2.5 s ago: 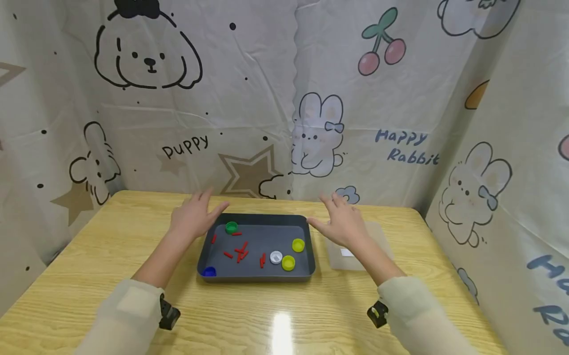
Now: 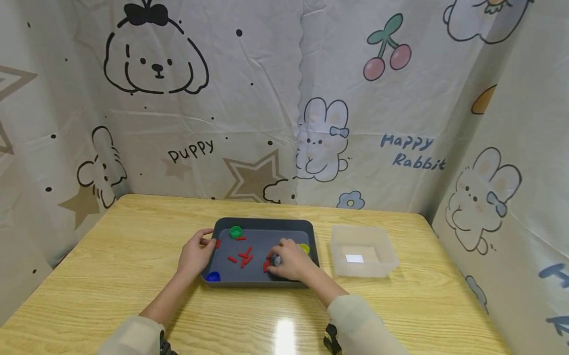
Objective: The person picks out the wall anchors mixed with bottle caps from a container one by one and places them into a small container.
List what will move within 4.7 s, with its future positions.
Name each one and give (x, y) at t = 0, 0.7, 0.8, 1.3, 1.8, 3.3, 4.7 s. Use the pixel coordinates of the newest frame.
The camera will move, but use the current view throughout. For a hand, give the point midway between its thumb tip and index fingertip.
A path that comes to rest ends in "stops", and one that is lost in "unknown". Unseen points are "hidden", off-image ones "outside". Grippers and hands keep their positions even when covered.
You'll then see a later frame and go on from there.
red wall anchor: (268, 262) (269, 252) (270, 251) (276, 246) (291, 237) (345, 233) (353, 239)
right hand: (267, 262) (268, 252) (268, 252) (275, 246) (289, 238) (342, 232) (350, 238)

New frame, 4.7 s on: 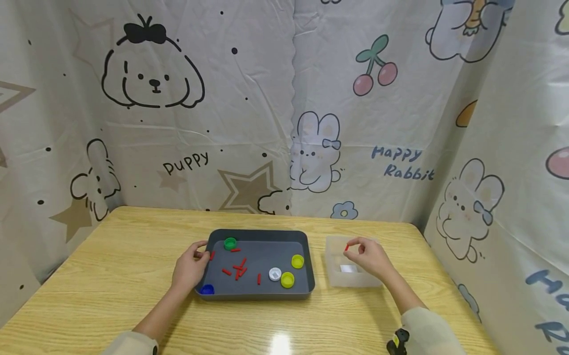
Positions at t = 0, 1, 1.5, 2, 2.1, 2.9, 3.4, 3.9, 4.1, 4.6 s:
red wall anchor: (347, 248) (345, 261) stops
right hand: (344, 247) (340, 243) (329, 242) (313, 244) (311, 244) (289, 253) (271, 264) (261, 271) (259, 275) (259, 276)

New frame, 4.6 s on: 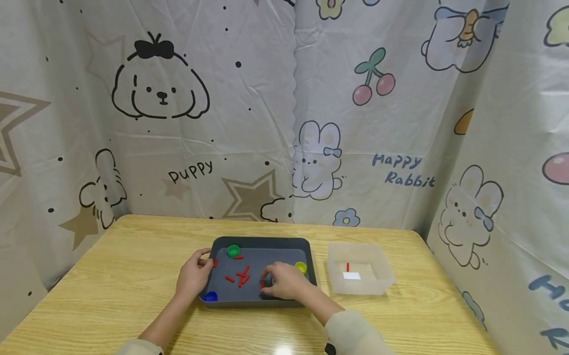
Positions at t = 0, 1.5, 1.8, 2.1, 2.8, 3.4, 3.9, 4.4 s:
red wall anchor: (262, 285) (263, 284) (264, 284) (265, 282) (271, 270) (282, 263) (298, 259) (312, 254)
right hand: (262, 283) (264, 285) (264, 286) (264, 283) (270, 270) (281, 263) (297, 259) (311, 254)

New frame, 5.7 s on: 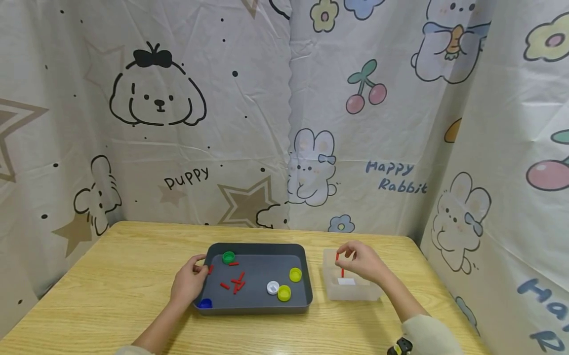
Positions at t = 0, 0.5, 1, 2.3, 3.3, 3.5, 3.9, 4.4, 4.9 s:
red wall anchor: (337, 256) (348, 257) (356, 258) (358, 260) hidden hidden hidden hidden hidden
right hand: (335, 256) (345, 257) (354, 257) (355, 261) (352, 256) (348, 253) (337, 250) (323, 249) (310, 251)

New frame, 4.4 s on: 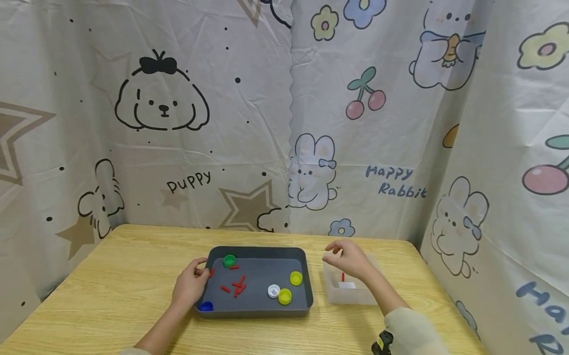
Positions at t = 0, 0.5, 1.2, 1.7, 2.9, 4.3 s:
right hand: (324, 252) (311, 254) (293, 259) (282, 263) (254, 280) (242, 290)

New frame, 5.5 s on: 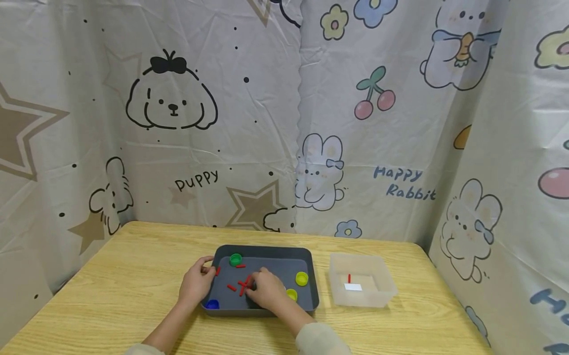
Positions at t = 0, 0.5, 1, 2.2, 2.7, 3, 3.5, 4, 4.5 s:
red wall anchor: (249, 286) (251, 285) (255, 277) (291, 266) (309, 259) (318, 257) (332, 254) (347, 255) (360, 260)
right hand: (249, 287) (250, 286) (254, 279) (289, 266) (307, 260) (316, 257) (330, 256) (345, 256) (359, 261)

